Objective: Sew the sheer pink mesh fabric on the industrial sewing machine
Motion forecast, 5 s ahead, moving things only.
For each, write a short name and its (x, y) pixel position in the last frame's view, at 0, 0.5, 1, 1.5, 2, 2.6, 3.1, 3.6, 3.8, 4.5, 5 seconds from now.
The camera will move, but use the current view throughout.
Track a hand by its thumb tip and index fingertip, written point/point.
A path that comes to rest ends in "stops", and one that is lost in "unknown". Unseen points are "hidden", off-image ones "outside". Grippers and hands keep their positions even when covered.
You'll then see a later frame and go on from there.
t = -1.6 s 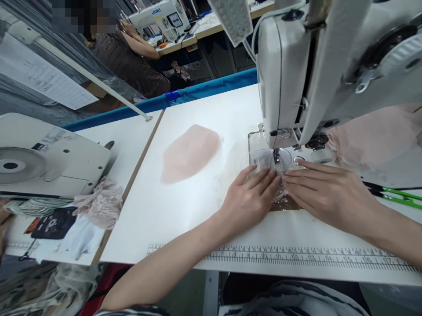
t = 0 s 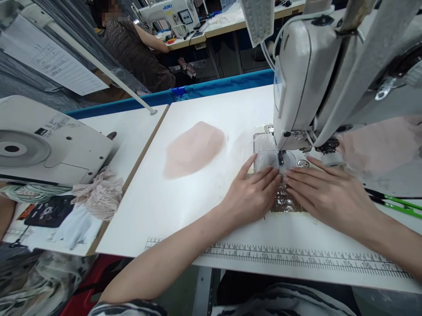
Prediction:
sheer pink mesh piece: (276, 167) (273, 164) (269, 156) (261, 148) (241, 239) (181, 156) (206, 145) (204, 148) (204, 148) (195, 149) (191, 151)
left hand: (276, 190)/(284, 178) (281, 203)/(284, 189) (284, 193)/(280, 173) (263, 169)/(265, 161) (223, 227)/(229, 237) (137, 129)/(152, 137) (180, 131)/(185, 135) (176, 142)/(179, 134) (175, 142)/(181, 137) (169, 167)/(162, 150) (228, 177)/(230, 178)
right hand: (294, 185)/(286, 179) (306, 180)/(288, 182) (305, 172)/(287, 169) (308, 171)/(290, 166) (254, 237)/(259, 238) (187, 120)/(192, 129) (213, 123)/(215, 125) (215, 127)/(217, 129) (216, 129)/(217, 128) (226, 172)/(219, 167) (399, 156)/(375, 141)

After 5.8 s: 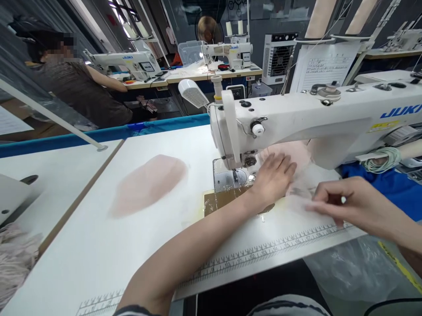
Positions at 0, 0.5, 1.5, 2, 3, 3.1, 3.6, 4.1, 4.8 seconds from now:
sheer pink mesh piece: (302, 191) (277, 257) (233, 239) (235, 226) (238, 222) (238, 222) (238, 223) (238, 224) (241, 230)
left hand: (293, 179)/(293, 164) (281, 247)/(266, 242) (239, 201)/(231, 219) (237, 197)/(239, 199) (232, 201)/(236, 200) (232, 201)/(236, 200) (232, 202)/(236, 202) (234, 201)/(234, 203) (238, 208)/(240, 200)
right hand: (306, 203)/(326, 216) (255, 218)/(287, 231) (239, 213)/(242, 216) (235, 199)/(242, 201) (241, 202)/(235, 198) (240, 202)/(236, 199) (241, 204)/(237, 204) (242, 203)/(235, 200) (254, 212)/(242, 216)

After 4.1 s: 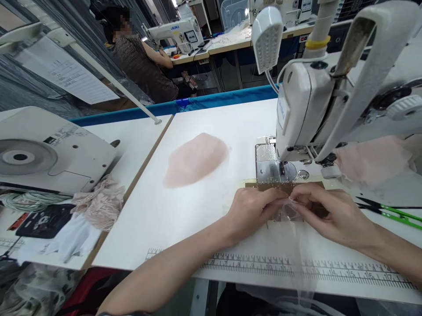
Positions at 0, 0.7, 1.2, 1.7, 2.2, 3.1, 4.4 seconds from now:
sheer pink mesh piece: (290, 228) (296, 239) (294, 249) (293, 220) (296, 218) (295, 211) (293, 203)
left hand: (287, 200)/(283, 200) (295, 211)/(299, 202) (292, 228)/(294, 229) (280, 199)/(281, 186) (287, 210)/(289, 199) (287, 207)/(291, 194) (286, 197)/(289, 182)
right hand: (296, 205)/(290, 200) (313, 220)/(297, 222) (306, 224)/(299, 228) (290, 187)/(285, 189) (298, 188)/(295, 176) (308, 185)/(311, 176) (300, 187)/(292, 173)

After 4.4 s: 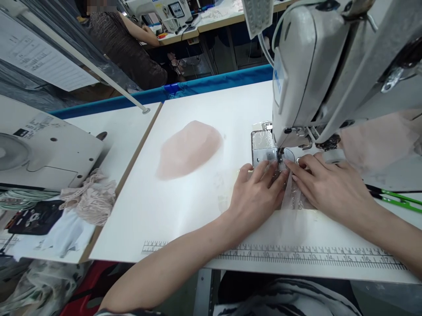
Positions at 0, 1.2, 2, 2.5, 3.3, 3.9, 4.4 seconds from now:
sheer pink mesh piece: (290, 191) (284, 190) (293, 177) (289, 192) (285, 181) (284, 181) (285, 186)
left hand: (282, 186)/(287, 170) (268, 203)/(275, 214) (284, 176)/(262, 190) (280, 201)/(286, 192) (272, 184)/(284, 171) (283, 185)/(287, 176) (278, 202)/(287, 186)

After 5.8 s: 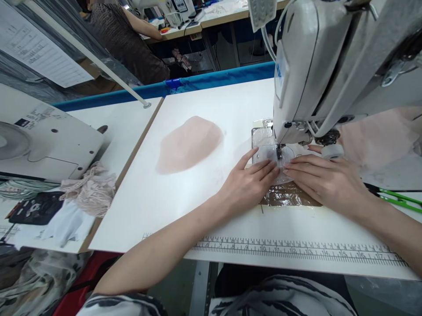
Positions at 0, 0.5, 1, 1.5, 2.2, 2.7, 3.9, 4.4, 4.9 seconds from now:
sheer pink mesh piece: (277, 162) (275, 159) (276, 160) (278, 161) (276, 169) (282, 178) (285, 179) (284, 176) (281, 174)
left hand: (270, 180)/(281, 171) (270, 173)/(279, 166) (271, 171)/(278, 163) (279, 180)/(275, 156) (272, 171)/(276, 166) (279, 181)/(282, 166) (284, 190)/(281, 165) (274, 183)/(276, 182) (277, 191)/(281, 177)
right hand: (296, 172)/(284, 174) (296, 171)/(282, 168) (295, 167)/(283, 166) (299, 166)/(285, 165) (296, 180)/(278, 175) (289, 172)/(286, 155) (292, 172)/(287, 159) (289, 206)/(287, 177) (303, 186)/(286, 188)

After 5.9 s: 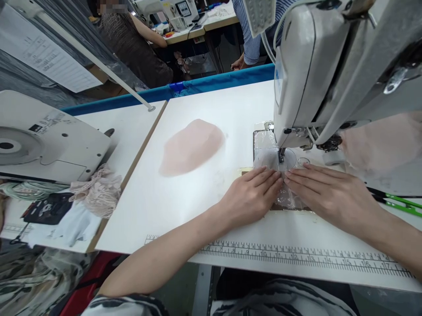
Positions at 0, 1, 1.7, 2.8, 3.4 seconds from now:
sheer pink mesh piece: (281, 172) (277, 164) (277, 155) (289, 209) (284, 205)
left hand: (277, 193)/(284, 181) (282, 194)/(279, 178) (281, 181)/(275, 159) (284, 198)/(277, 180) (279, 183)/(273, 186)
right hand: (305, 185)/(285, 184) (299, 185)/(287, 180) (303, 173)/(286, 166) (298, 181)/(297, 175) (293, 203)/(292, 202)

